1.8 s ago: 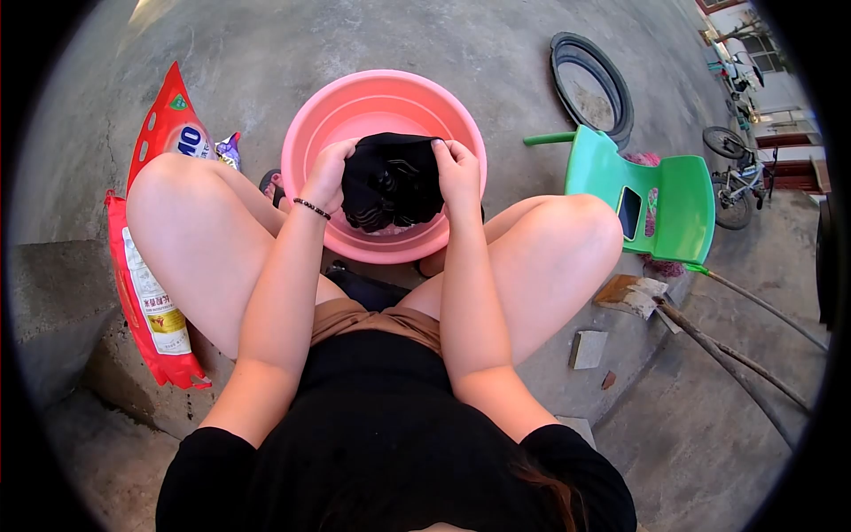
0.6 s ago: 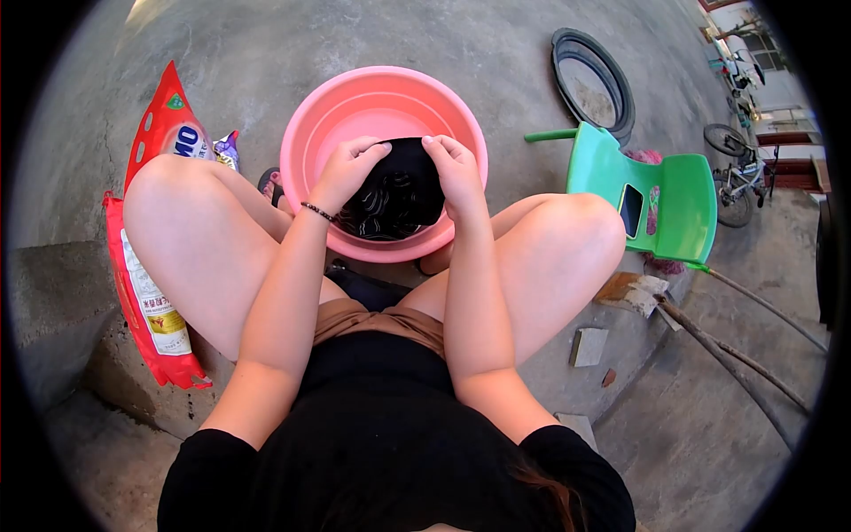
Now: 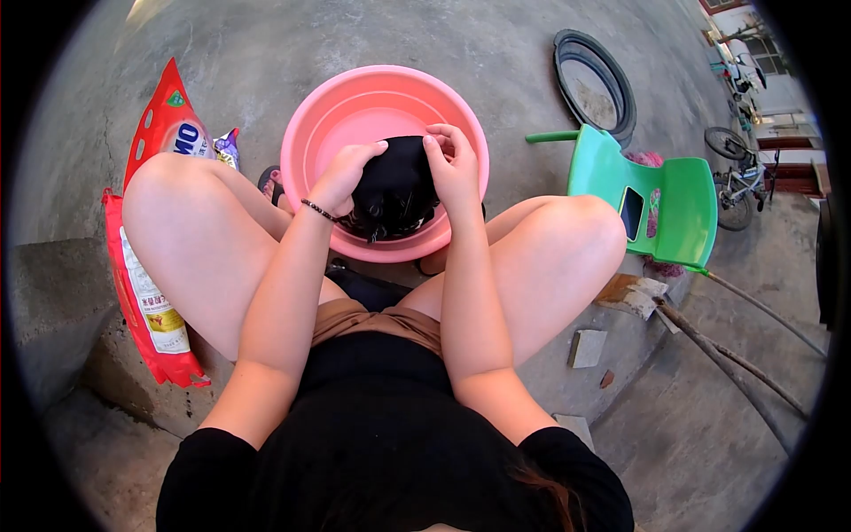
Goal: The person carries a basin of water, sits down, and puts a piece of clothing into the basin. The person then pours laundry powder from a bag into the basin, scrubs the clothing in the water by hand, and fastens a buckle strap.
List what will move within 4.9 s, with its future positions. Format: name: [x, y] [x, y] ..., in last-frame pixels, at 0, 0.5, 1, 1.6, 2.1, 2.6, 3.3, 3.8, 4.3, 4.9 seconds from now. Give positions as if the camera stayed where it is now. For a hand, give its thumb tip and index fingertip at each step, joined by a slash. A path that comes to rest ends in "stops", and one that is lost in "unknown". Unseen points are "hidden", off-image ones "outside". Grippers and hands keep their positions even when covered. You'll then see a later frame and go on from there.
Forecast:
black striped garment: [392, 188] [379, 183] [378, 183] [383, 184] [382, 183] [381, 184] [380, 185] [391, 140] [396, 73] [377, 156]
left hand: [382, 144]/[395, 155] [370, 132]/[385, 137] stops
right hand: [428, 137]/[427, 141] [405, 157]/[407, 155] [405, 155]/[412, 153] [425, 137]/[418, 145] [430, 141]/[425, 136] [417, 165]/[418, 149] [408, 172]/[404, 176] [465, 89]/[445, 80] [525, 39]/[494, 13] [397, 183]/[416, 161]

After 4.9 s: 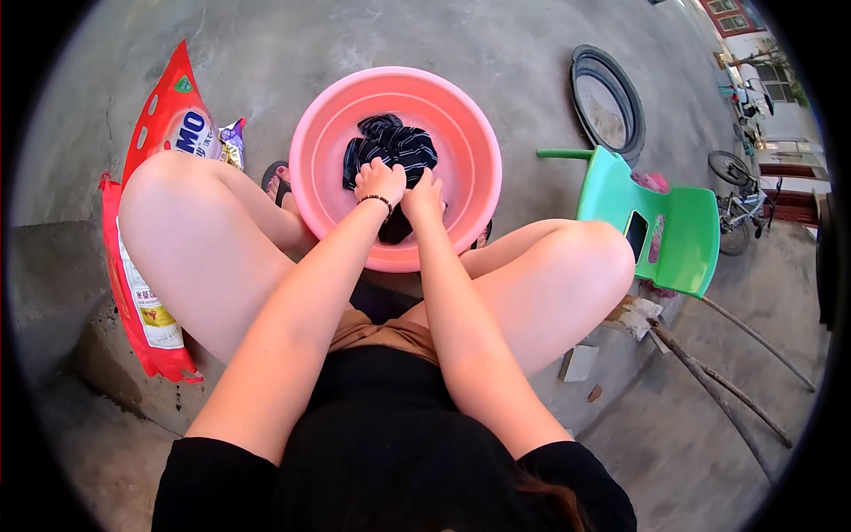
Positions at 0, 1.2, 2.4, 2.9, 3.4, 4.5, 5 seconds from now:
black striped garment: [391, 162] [391, 151] [399, 108] [402, 147] [438, 105] [422, 120] [400, 121]
left hand: [394, 167]/[374, 159] [388, 150]/[387, 133] [386, 108]/[386, 94] [378, 129]/[369, 151] [422, 80]/[450, 87] [414, 114]/[435, 111] [410, 113]/[409, 67]
right hand: [409, 192]/[430, 170] [398, 140]/[407, 124] [403, 122]/[422, 95] [411, 136]/[418, 134] [454, 145]/[472, 147] [422, 88]/[406, 89] [433, 132]/[415, 124]

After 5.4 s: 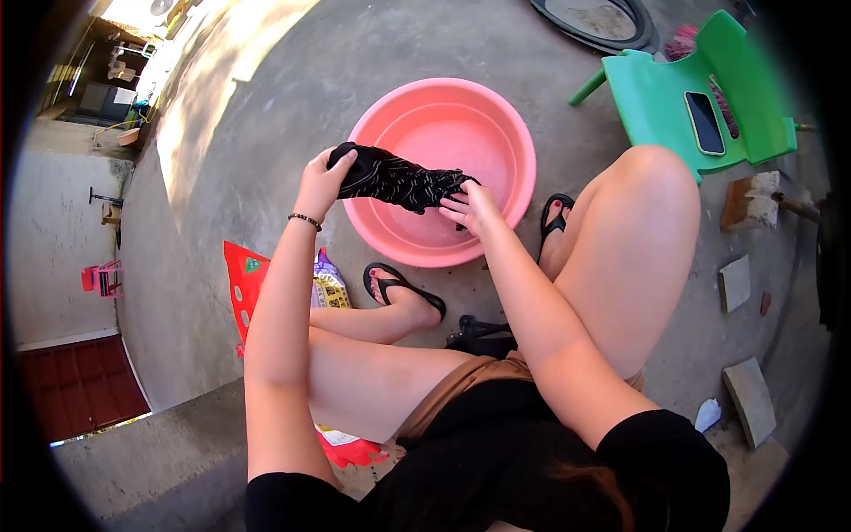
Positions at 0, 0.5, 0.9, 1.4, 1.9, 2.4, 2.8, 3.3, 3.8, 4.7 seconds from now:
black striped garment: [399, 181] [372, 166] [358, 163] [362, 165] [353, 142] [378, 175] [347, 179] [363, 174] [397, 166] [390, 158]
left hand: [353, 153]/[353, 155] [320, 123]/[326, 140] [298, 130]/[320, 130] [265, 128]/[287, 127] [275, 112]/[296, 116] [378, 152]/[384, 142] [312, 128]/[322, 139] [318, 136]/[322, 144] [376, 144]/[380, 147] [354, 144]/[348, 149]
right hand: [461, 180]/[454, 183] [406, 209]/[413, 185] [354, 183]/[369, 156] [417, 78]/[421, 77] [385, 37]/[383, 42] [373, 72]/[365, 81] [404, 142]/[403, 130] [379, 101]/[373, 119] [377, 75]/[376, 86] [382, 57]/[375, 82]

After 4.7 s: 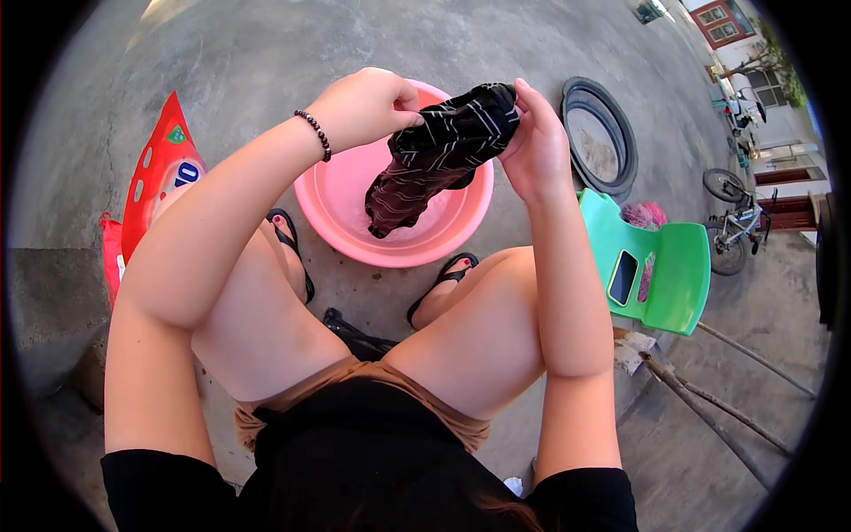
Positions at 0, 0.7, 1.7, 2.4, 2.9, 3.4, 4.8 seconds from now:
black striped garment: [437, 153] [388, 165] [424, 169] [411, 165] [446, 140] [427, 148] [419, 139]
left hand: [415, 114]/[399, 111] [428, 68]/[408, 91] [440, 145]/[425, 149] [431, 62]/[429, 79] [403, 144]/[411, 118] [411, 87]/[407, 99] [394, 122]/[386, 146]
right hand: [518, 86]/[493, 95] [423, 146]/[435, 131] [491, 86]/[481, 90] [438, 129]/[445, 119] [527, 87]/[499, 77] [517, 127]/[511, 108] [475, 95]/[457, 99]

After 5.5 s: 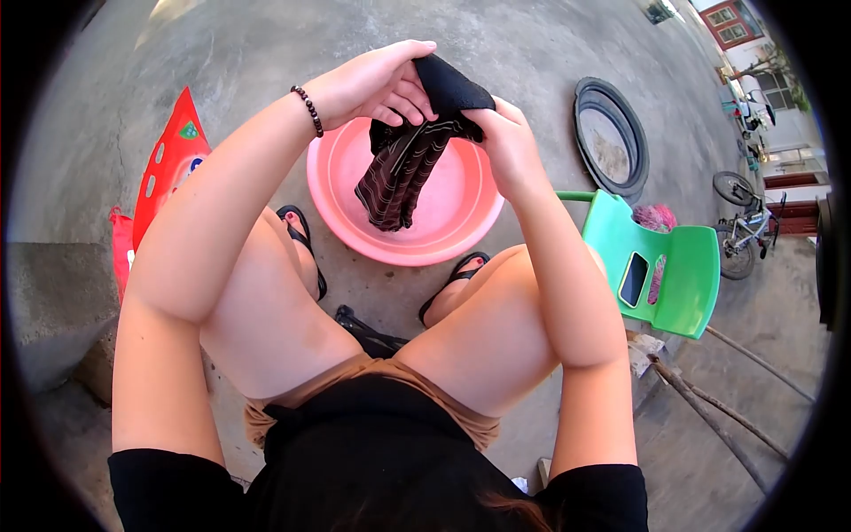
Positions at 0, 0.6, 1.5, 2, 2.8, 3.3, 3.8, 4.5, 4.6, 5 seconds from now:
black striped garment: [415, 146] [447, 145] [410, 127] [407, 153] [436, 87] [401, 193] [448, 99] [410, 193] [407, 189] [424, 165]
left hand: [433, 51]/[435, 100] [409, 151]/[408, 146] [367, 22]/[369, 27] [353, 114]/[347, 106] [386, 25]/[402, 22] [355, 179]/[344, 180] [402, 19]/[414, 11] [367, 174]/[365, 178] [376, 149]/[375, 154] [388, 179]/[377, 178]
right hand: [468, 103]/[451, 101] [555, 88]/[526, 75] [525, 129]/[508, 116] [492, 139]/[495, 150] [544, 83]/[530, 82] [492, 228]/[503, 230] [553, 84]/[552, 81] [489, 206]/[496, 212] [490, 180]/[497, 185] [487, 197]/[475, 195]

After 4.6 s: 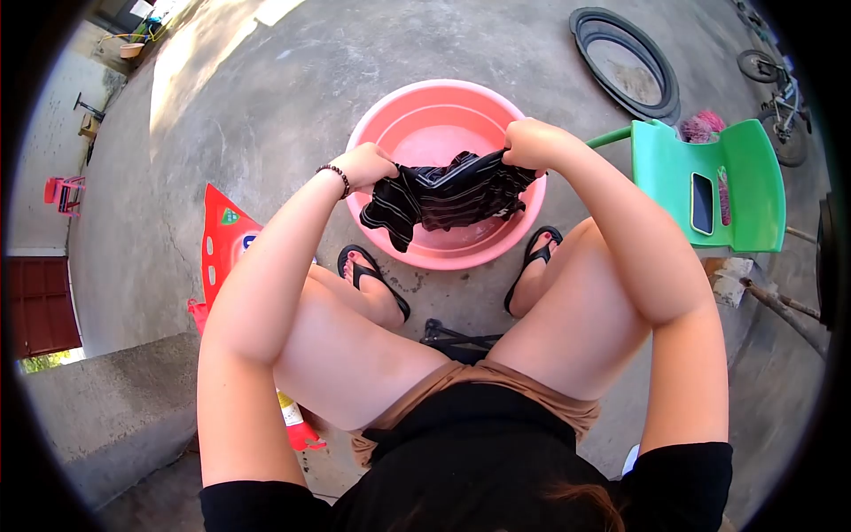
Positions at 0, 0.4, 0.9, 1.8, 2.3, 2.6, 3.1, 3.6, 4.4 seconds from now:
black striped garment: [445, 194] [454, 165] [439, 193] stops
OMO detergent bag: [234, 242] [234, 242] [234, 242] [245, 263] [225, 211] [251, 193] [284, 202] [295, 179] [325, 164]
left hand: [393, 173]/[396, 176] [416, 196]/[409, 196] [252, 168]/[243, 159] [204, 240]/[204, 260] [174, 201]/[180, 208] [194, 178]/[203, 183] [250, 162]/[257, 166] [308, 118]/[321, 131] [431, 141]/[426, 147]
right hand: [511, 158]/[522, 161] [515, 176]/[505, 178] [505, 178]/[497, 174] [479, 180]/[472, 177] [473, 184]/[469, 181] [473, 177]/[468, 176] [444, 165]/[439, 165] [391, 175]/[392, 151] [441, 174]/[441, 177]

